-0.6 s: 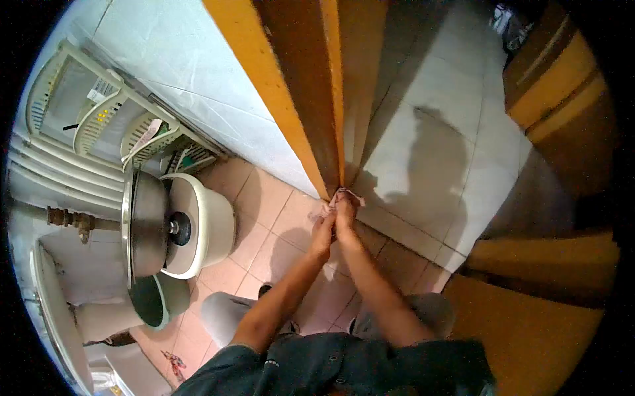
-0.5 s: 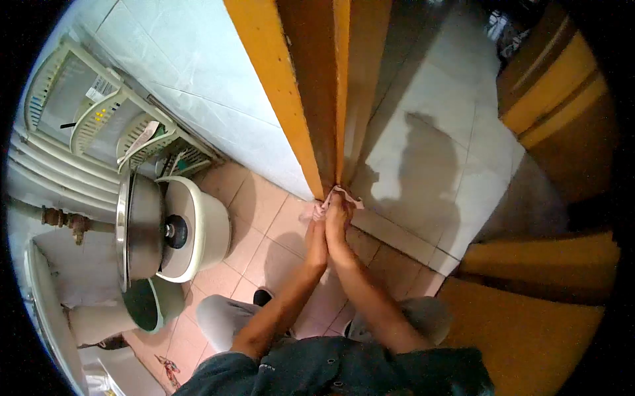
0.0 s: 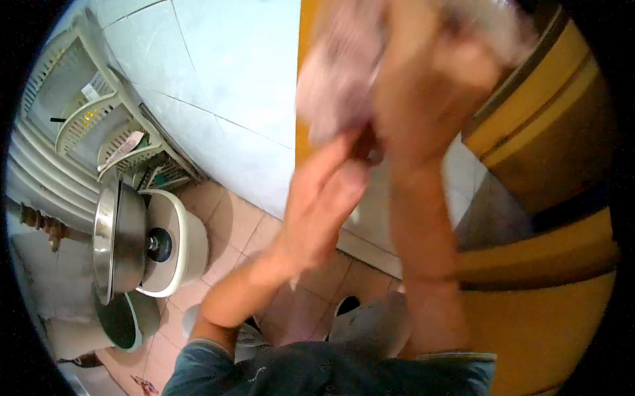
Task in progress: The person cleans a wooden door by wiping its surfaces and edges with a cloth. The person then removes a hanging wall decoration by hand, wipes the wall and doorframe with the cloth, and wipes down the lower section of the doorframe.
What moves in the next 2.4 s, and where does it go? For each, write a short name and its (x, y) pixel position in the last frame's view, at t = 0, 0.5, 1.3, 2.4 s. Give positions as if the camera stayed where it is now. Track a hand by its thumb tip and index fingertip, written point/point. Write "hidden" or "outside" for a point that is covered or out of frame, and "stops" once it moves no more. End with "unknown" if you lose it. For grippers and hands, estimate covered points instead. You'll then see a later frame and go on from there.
pink cloth: (362, 59) (365, 148) (344, 188) (293, 203)
left hand: (347, 180)/(364, 135) (357, 210)/(359, 175) (354, 210)/(342, 190) (286, 219)/(295, 205)
right hand: (362, 101)/(364, 97) (361, 154)/(349, 147) (347, 174)/(335, 170) (287, 213)/(287, 199)

